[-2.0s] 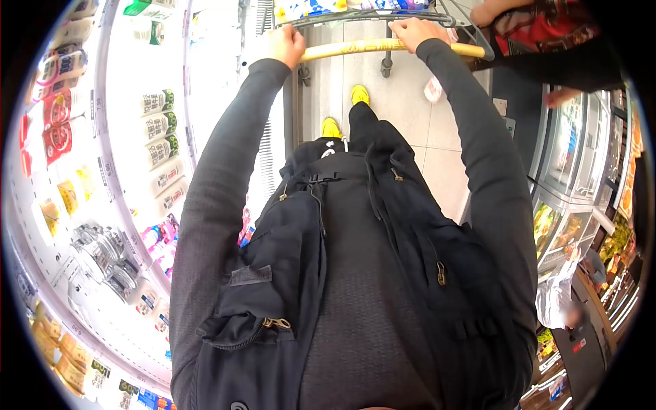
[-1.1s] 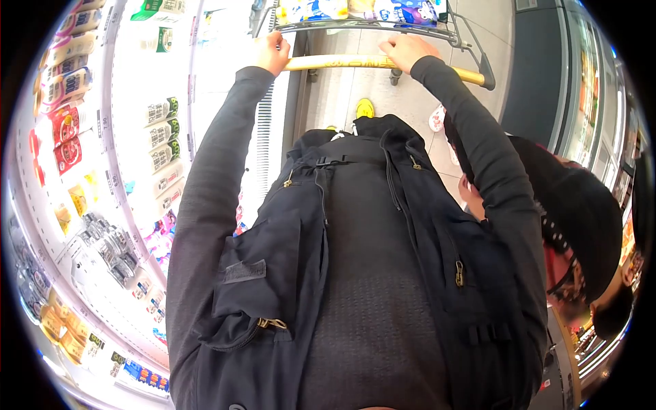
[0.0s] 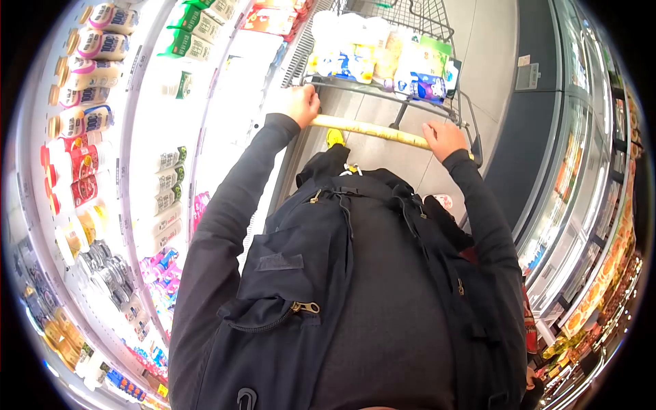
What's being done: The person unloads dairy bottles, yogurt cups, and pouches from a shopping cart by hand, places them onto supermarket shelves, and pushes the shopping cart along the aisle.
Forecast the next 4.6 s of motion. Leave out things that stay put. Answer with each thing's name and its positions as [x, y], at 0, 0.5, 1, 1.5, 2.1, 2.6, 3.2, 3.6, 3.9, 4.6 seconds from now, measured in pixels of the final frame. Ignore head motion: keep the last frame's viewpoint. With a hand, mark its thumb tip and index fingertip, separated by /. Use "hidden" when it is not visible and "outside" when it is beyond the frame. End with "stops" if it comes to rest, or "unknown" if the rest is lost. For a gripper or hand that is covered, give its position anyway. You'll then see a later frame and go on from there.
wire shopping cart with yellow handle: [387, 56] [387, 29] [381, 12] [378, 13] [395, 13] [401, 1] stops
three-pack of white yogurt cups: [352, 28] [352, 28] [352, 28] [352, 28] [352, 28] [362, 15] [366, 12] outside outside hidden
left hand: [316, 95]/[308, 99] [327, 72]/[319, 76] [329, 62]/[319, 67] [329, 58]/[321, 64] [342, 38]/[336, 27] [348, 6]/[325, 9] [346, 2]/outside outside outside unknown
right hand: [425, 126]/[431, 133] [435, 105]/[437, 109] [434, 98]/[437, 103] [432, 97]/[435, 101] [432, 74]/[432, 78] [391, 12]/[394, 17] [406, 9]/[411, 2] outside outside unknown

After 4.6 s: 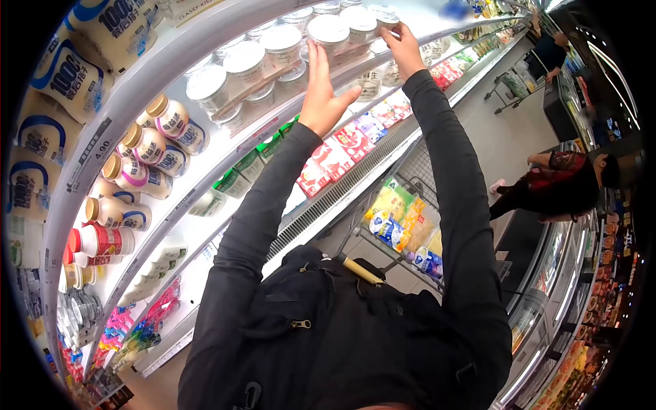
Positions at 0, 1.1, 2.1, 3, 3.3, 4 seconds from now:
wire shopping cart with yellow handle: [408, 210] [427, 213] [429, 212] [433, 208] [440, 200] [450, 183]
three-pack of white yogurt cups: [355, 28] [331, 24] stops
left hand: [362, 90]/[318, 42] [362, 237]/[353, 212] [367, 223]/[355, 215] [370, 206]/[362, 202] [383, 196]/[373, 189] [421, 191]/[421, 177]
right hand: [379, 28]/[386, 21] [451, 273]/[472, 271] [457, 282]/[456, 286] [459, 266]/[464, 276] [461, 251]/[470, 256] [469, 230]/[471, 239]

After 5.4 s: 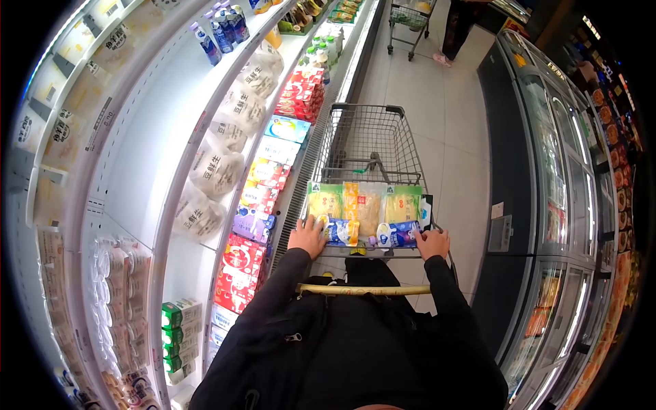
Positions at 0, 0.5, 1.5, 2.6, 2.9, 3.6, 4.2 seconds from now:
wire shopping cart with yellow handle: [369, 193] [373, 177] [381, 110] stops
blue yogurt pouch with purple cap: [399, 235] [404, 215] [393, 129] [264, 63] [219, 46] [216, 46] [213, 46]
blue and yellow yogurt pouch with yellow cap: [340, 232] [340, 232] [340, 232] [340, 232] [340, 232] [340, 232] [355, 118]
left hand: [325, 239]/[321, 221] [333, 219]/[330, 202] [357, 156]/[356, 149] [247, 60]/[259, 65] [213, 39]/[212, 51] [210, 47]/[206, 53] [335, 104]/[331, 102]
right hand: [417, 233]/[425, 239] [422, 211]/[430, 218] [412, 131]/[422, 129] [278, 73]/[279, 57] [230, 54]/[235, 42] [251, 52]/[248, 40] [376, 129]/[385, 118]

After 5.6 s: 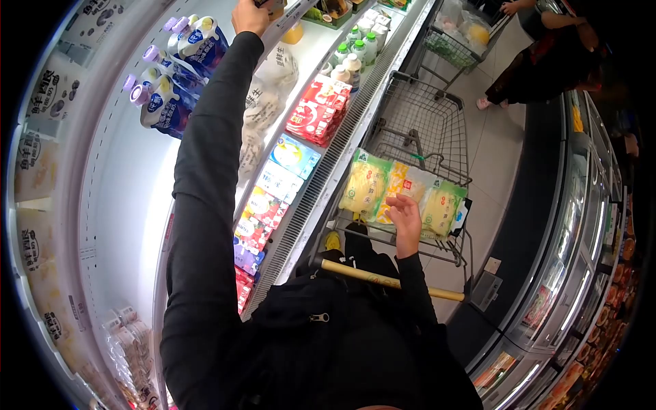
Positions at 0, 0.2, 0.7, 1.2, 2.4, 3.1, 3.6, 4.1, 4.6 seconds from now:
wire shopping cart with yellow handle: [412, 174] [412, 174] [412, 174] [407, 189] [415, 187] [457, 210] [482, 222] [508, 227] [528, 218]
blue and yellow yogurt pouch with yellow cap: [270, 5] [270, 8] hidden hidden outside stops
left hand: [263, 3]/outside [262, 2]/outside [262, 8]/[237, 0] [349, 234]/[344, 202] [355, 195]/[351, 189] [407, 180]/[402, 173] [447, 197]/[443, 191] [486, 217]/[480, 210] [508, 224]/[507, 211]
right hand: [392, 208]/[397, 196] [393, 211]/[398, 198] [423, 230]/[431, 219] [452, 251]/[467, 247] [445, 251]/[459, 252] [459, 307]/[470, 305] [490, 311]/[491, 308] [518, 300]/[517, 298] [541, 283]/[541, 280]

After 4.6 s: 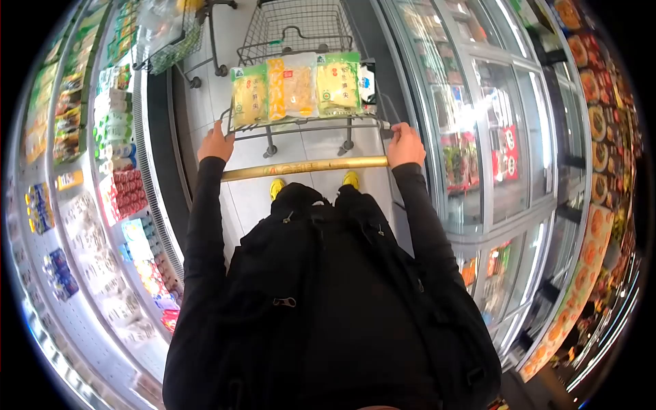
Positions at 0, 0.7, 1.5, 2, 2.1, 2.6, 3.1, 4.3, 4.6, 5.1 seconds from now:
wire shopping cart with yellow handle: [300, 74] [313, 14] outside outside outside outside outside outside hidden hidden
left hand: [232, 135]/[220, 124] [246, 75]/[237, 73] outside outside outside outside outside outside outside unknown
right hand: [398, 136]/[396, 132] [401, 49]/[407, 60] outside outside outside outside outside outside unknown

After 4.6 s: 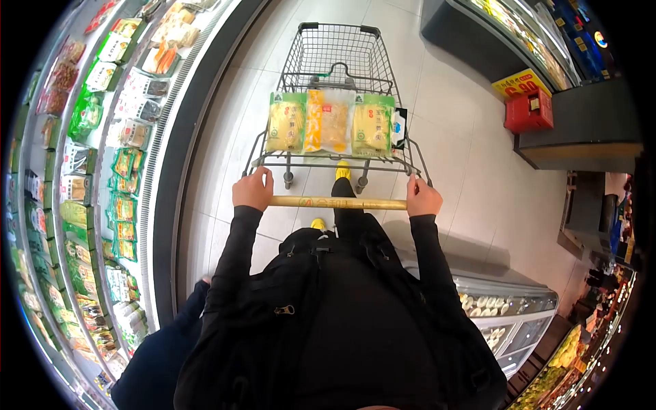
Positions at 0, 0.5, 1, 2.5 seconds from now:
wire shopping cart with yellow handle: [335, 106] [343, 29] outside outside
left hand: [268, 174]/[265, 177] [275, 84]/[271, 87] [285, 19]/[282, 22] outside
right hand: [411, 176]/[415, 190] [407, 87]/[413, 99] [395, 14]/[402, 23] outside

